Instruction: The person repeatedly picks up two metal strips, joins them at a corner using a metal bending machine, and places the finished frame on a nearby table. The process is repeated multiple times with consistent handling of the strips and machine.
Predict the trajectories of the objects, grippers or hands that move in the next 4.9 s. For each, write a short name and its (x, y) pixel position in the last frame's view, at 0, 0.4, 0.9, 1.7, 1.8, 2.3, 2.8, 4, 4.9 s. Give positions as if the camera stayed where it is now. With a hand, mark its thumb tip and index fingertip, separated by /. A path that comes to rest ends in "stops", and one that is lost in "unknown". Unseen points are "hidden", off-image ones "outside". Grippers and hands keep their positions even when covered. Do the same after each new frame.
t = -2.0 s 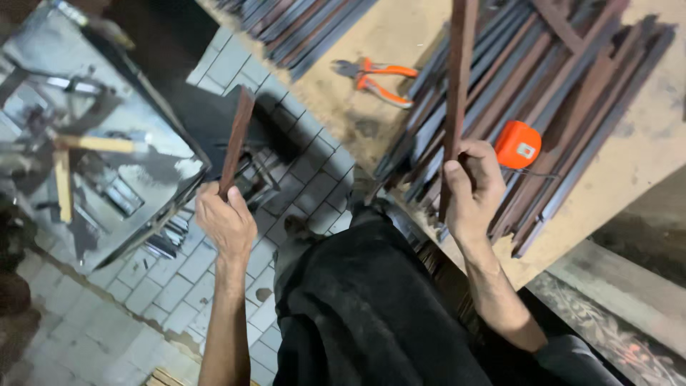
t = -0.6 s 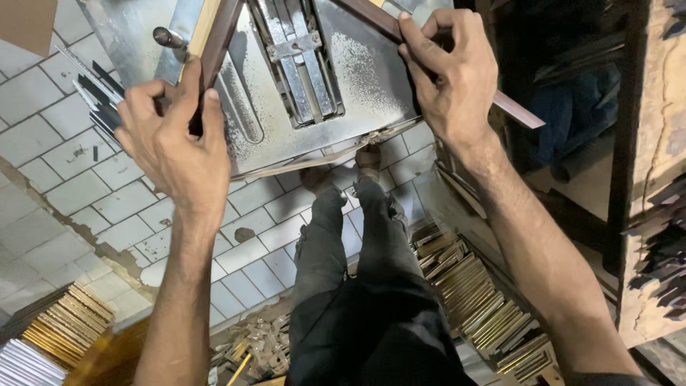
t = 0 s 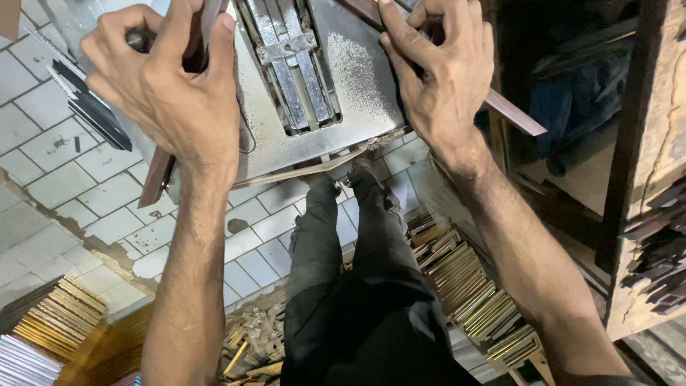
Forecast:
short brown frame strip: (188, 86) (187, 88) (185, 91) (190, 75) (192, 75) (208, 85) (188, 69) outside hidden
long brown frame strip: (437, 59) (432, 60) (433, 57) (426, 42) (427, 41) (429, 53) (417, 31) outside outside
left hand: (233, 29)/outside (233, 22)/outside (231, 25)/outside (239, 10)/outside (241, 10)/outside (254, 36)/(219, 16) outside (672, 46)/outside (648, 40)/(652, 17)
right hand: (388, 41)/(388, 8) (344, 13)/outside (348, 6)/outside outside outside (345, 14)/outside (397, 83)/outside outside outside

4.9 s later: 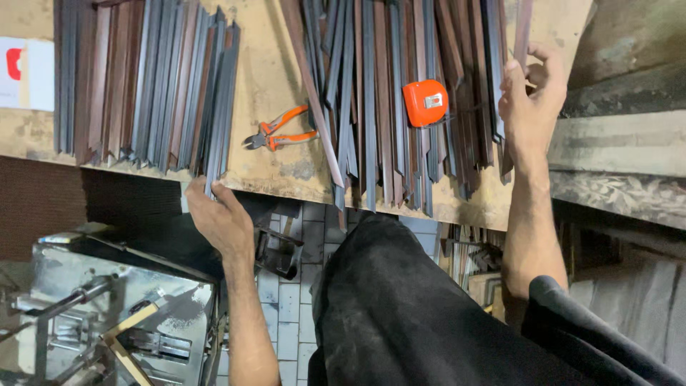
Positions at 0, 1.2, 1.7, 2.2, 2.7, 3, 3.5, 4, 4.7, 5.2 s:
short brown frame strip: (220, 123) outside (255, 351) (245, 325) (271, 294) (268, 320) outside outside outside outside
long brown frame strip: (521, 54) (255, 193) (243, 251) (223, 234) (197, 234) (147, 277) (236, 322) (224, 334) (249, 316) (254, 314)
left hand: (217, 185)/(206, 182) outside (269, 369)/(275, 355) (260, 336)/(266, 327) (283, 301)/(284, 290) (274, 337)/(274, 321) outside outside outside outside
right hand: (510, 64)/(523, 49) (293, 231)/(277, 210) (274, 276)/(254, 259) (260, 255)/(246, 240) (217, 261)/(217, 239) (214, 335)/(185, 335) (247, 336)/(218, 344) (224, 340)/(198, 341) (244, 324)/(225, 316) (248, 322)/(228, 314)

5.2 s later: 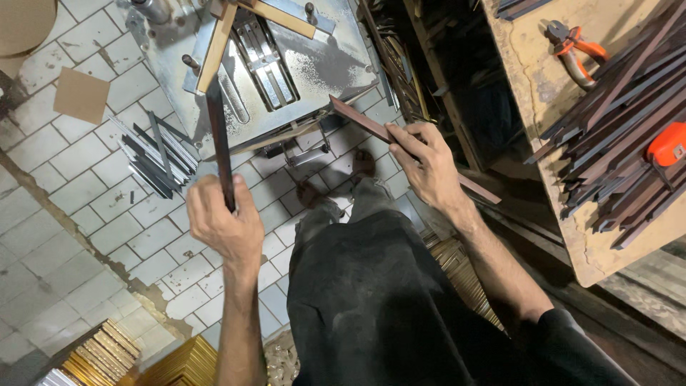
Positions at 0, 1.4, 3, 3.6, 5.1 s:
short brown frame strip: (220, 145) (214, 101) (215, 101) (220, 100) (270, 179)
long brown frame strip: (415, 149) (350, 64) (352, 65) (348, 65) (306, 67)
left hand: (241, 178)/(229, 183) (225, 101)/(212, 81) (227, 96)/(214, 80) (231, 101)/(217, 84) (247, 104)/(237, 85)
right hand: (390, 149)/(388, 125) (305, 54)/(306, 42) (307, 53)/(306, 42) (305, 61)/(300, 42) unknown

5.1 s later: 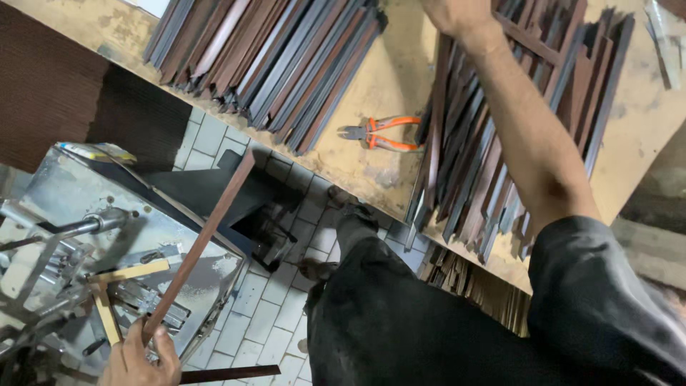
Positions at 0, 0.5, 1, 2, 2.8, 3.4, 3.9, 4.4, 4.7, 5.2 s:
short brown frame strip: hidden hidden hidden (195, 240) (184, 254) (182, 251) (186, 249) (188, 246) stops
long brown frame strip: hidden hidden (347, 221) (277, 321) (253, 327) (249, 323) (255, 321) (261, 317) stops
short brown frame strip: (209, 375) outside outside outside outside outside outside outside outside outside
long brown frame strip: (193, 255) (174, 312) (97, 371) (146, 342) (135, 361) (130, 363) (128, 362) (130, 362) (131, 361) (137, 357)
left hand: (156, 333)/(139, 325) outside outside outside/(141, 385) (143, 338)/(127, 335) (134, 310)/(115, 314) (132, 309)/(111, 314) (132, 304)/(110, 312) (132, 306)/(112, 311) (136, 304)/(119, 307)

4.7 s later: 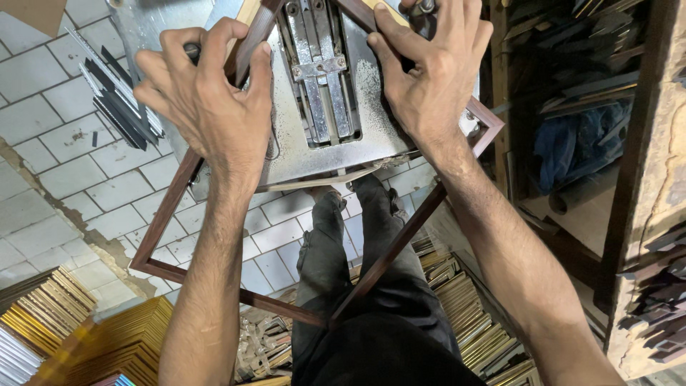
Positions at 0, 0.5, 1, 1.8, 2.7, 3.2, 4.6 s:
short brown frame strip: (411, 54) (410, 53) (410, 52) (407, 51) (407, 52) (409, 43) (212, 266)
long brown frame strip: (418, 220) (419, 220) (417, 221) (417, 220) (417, 220) (415, 223) (212, 111)
short brown frame strip: (227, 292) (230, 294) (230, 293) (229, 294) (214, 288) (234, 295) (418, 77)
long brown frame strip: (204, 129) (204, 129) (206, 126) (210, 124) (217, 129) (213, 124) (379, 242)
left hand: (262, 56)/(244, 36) (257, 58)/(244, 38) (257, 60)/(243, 40) (261, 59)/(244, 43) (275, 64)/(253, 49) (272, 59)/(226, 30) (291, 300)/(293, 283)
right hand: (378, 43)/(387, 10) (374, 42)/(385, 10) (373, 41)/(384, 14) (372, 37)/(382, 8) (378, 49)/(384, 22) (380, 31)/(385, 9) (285, 56)/(251, 23)

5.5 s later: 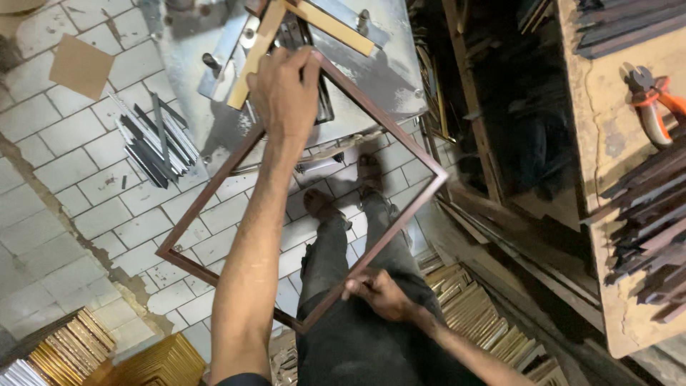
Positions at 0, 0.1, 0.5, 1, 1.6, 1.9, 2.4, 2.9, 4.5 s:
short brown frame strip: (227, 289) (234, 289) (247, 290) (251, 273) (239, 264) (240, 265) (241, 266) (240, 264) hidden
long brown frame strip: (230, 159) (234, 158) (234, 154) (219, 143) (215, 137) (217, 136) (220, 125) (223, 126) hidden
short brown frame strip: (375, 113) (374, 111) (370, 94) (374, 66) (372, 66) (374, 68) (363, 56) (363, 57) hidden
long brown frame strip: (373, 251) (378, 244) (389, 237) (396, 199) (391, 194) (392, 193) (388, 196) (385, 197) hidden
left hand: (318, 53)/(311, 49) (314, 51)/(306, 45) (307, 41)/(293, 37) (258, 91)/(240, 74) (256, 77)/(241, 59) (258, 76)/(244, 57) (261, 71)/(244, 53) (266, 72)/(248, 54) (395, 181)/(378, 155)
right hand: (348, 280)/(345, 289) (372, 259)/(372, 272) (376, 117)/(373, 84) (362, 68)/(360, 45) (352, 64)/(349, 46) (347, 63)/(347, 47) (344, 56)/(343, 30) (338, 55)/(337, 30) unknown

